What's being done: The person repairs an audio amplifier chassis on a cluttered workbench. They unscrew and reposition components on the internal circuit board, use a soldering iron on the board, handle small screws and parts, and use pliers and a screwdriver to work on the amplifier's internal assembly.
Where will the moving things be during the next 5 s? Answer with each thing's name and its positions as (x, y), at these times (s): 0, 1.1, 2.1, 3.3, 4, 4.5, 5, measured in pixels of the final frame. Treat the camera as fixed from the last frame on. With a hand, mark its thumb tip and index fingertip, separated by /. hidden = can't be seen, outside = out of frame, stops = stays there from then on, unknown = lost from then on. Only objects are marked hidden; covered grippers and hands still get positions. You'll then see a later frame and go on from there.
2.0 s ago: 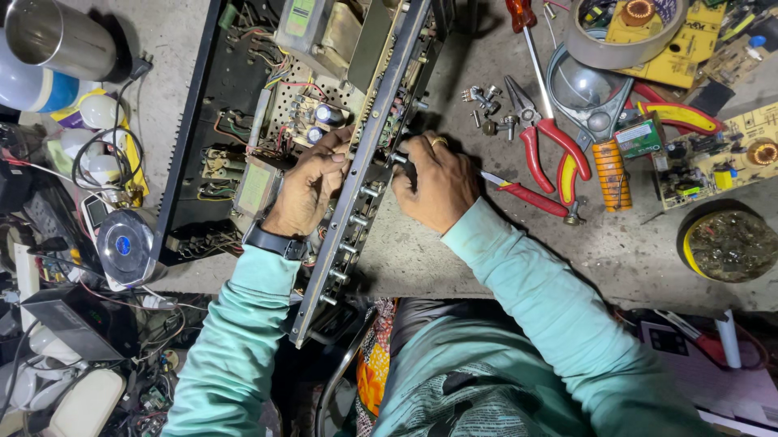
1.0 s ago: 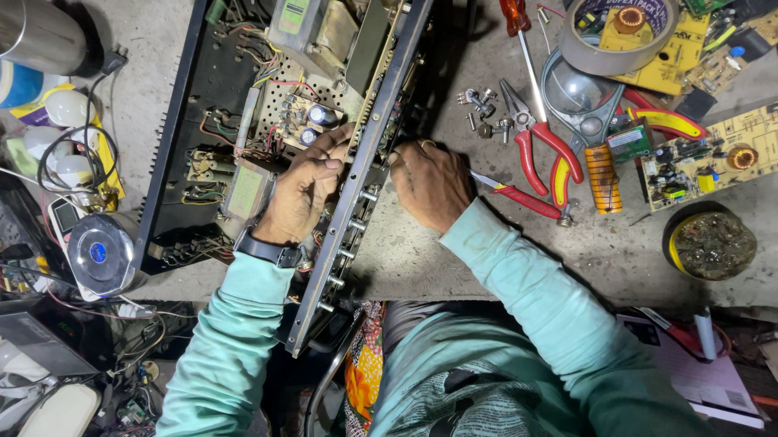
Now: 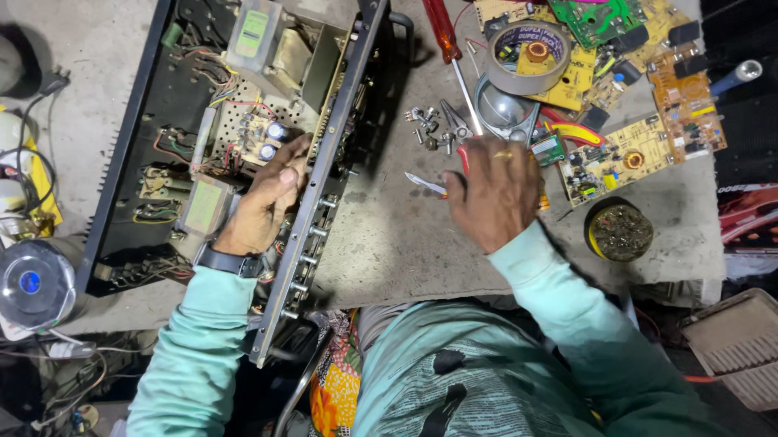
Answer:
red-handled needle-nose pliers: (468, 143) (451, 203) (384, 192) (381, 186) stops
left hand: (294, 177)/(308, 144) (346, 221)/(318, 140) (308, 224)/(310, 171) (304, 230)/(303, 163) (305, 223)/(306, 171) stops
right hand: (440, 176)/(455, 154) (430, 264)/(430, 229) (415, 207)/(410, 175) (411, 203)/(408, 164) (413, 201)/(409, 169) (414, 199)/(410, 165) (409, 212)/(408, 169)

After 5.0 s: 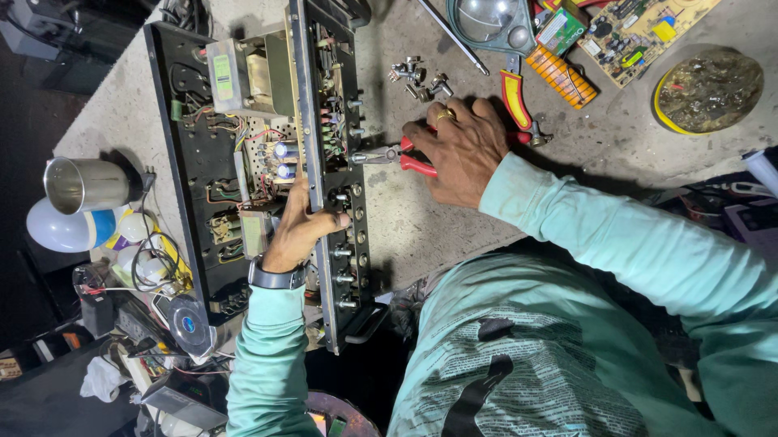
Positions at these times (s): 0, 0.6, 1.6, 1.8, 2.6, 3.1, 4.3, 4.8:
open amplifier chassis: (265, 168) (264, 164) (262, 163) (261, 165) (262, 163) (259, 161) (269, 184) (254, 198)
red-handled needle-nose pliers: (401, 154) (401, 156) (398, 150) (398, 154) (398, 157) (399, 155) (505, 103) (505, 103)
left hand: (341, 219)/(328, 172) (340, 212)/(322, 163) (344, 218)/(326, 152) (344, 218)/(329, 150) (342, 217)/(328, 151) (338, 208)/(322, 159) (333, 182)/(312, 153) (267, 223)/(240, 180)
right hand: (432, 173)/(411, 131) (427, 165)/(408, 130) (424, 157)/(409, 126) (419, 170)/(408, 128) (419, 180)/(407, 132) (427, 163)/(409, 134) (386, 150)/(397, 149) (389, 152)/(391, 148)

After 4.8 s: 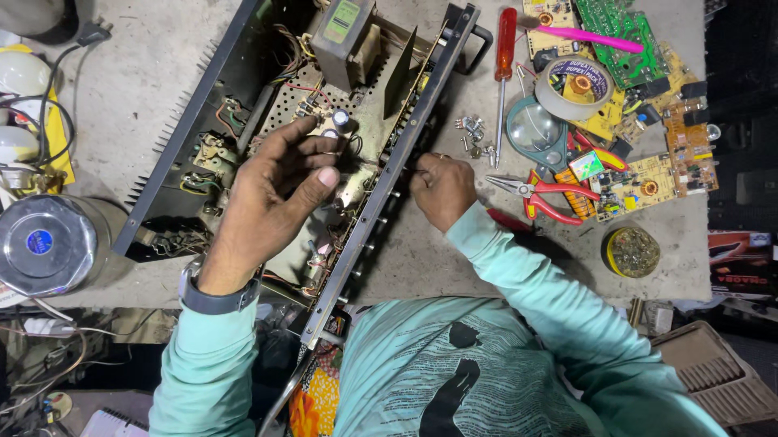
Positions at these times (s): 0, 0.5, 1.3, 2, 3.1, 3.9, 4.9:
red-handled needle-nose pliers: (540, 194) (540, 194) (540, 194) (540, 194) (545, 188) (537, 189) (457, 174)
left hand: (333, 177)/(314, 120) (334, 132)/(356, 127) (354, 96)/(365, 121) (350, 76)/(382, 118) (374, 104)/(366, 103) (373, 92)/(367, 91) (415, 170)/(371, 116)
right hand: (418, 177)/(422, 175) (411, 175)/(415, 174) (419, 148)/(420, 161) (418, 145)/(413, 162) (496, 198)/(506, 172) (538, 212)/(541, 187) (469, 189)/(461, 198)

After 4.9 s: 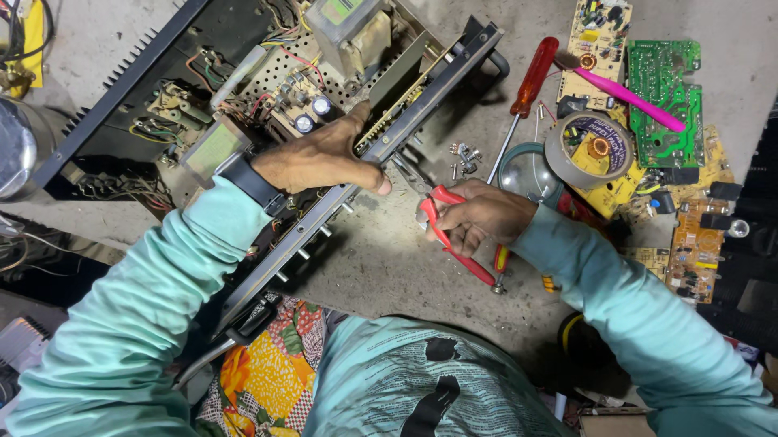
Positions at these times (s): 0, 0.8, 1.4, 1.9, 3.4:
open amplifier chassis: (274, 127) (272, 130) (269, 111) (280, 103) (282, 120)
red-handled needle-nose pliers: (438, 200) (430, 205) (432, 199) (435, 191) (475, 225)
left hand: (380, 188)/(363, 111) (377, 189)/(362, 109) (355, 179)/(350, 97) (359, 172)/(371, 102) (388, 179)/(378, 91)
right hand: (441, 221)/(433, 227) (433, 225)/(424, 232) (437, 227)/(423, 223) (447, 217)/(461, 183) (395, 167)/(400, 157)

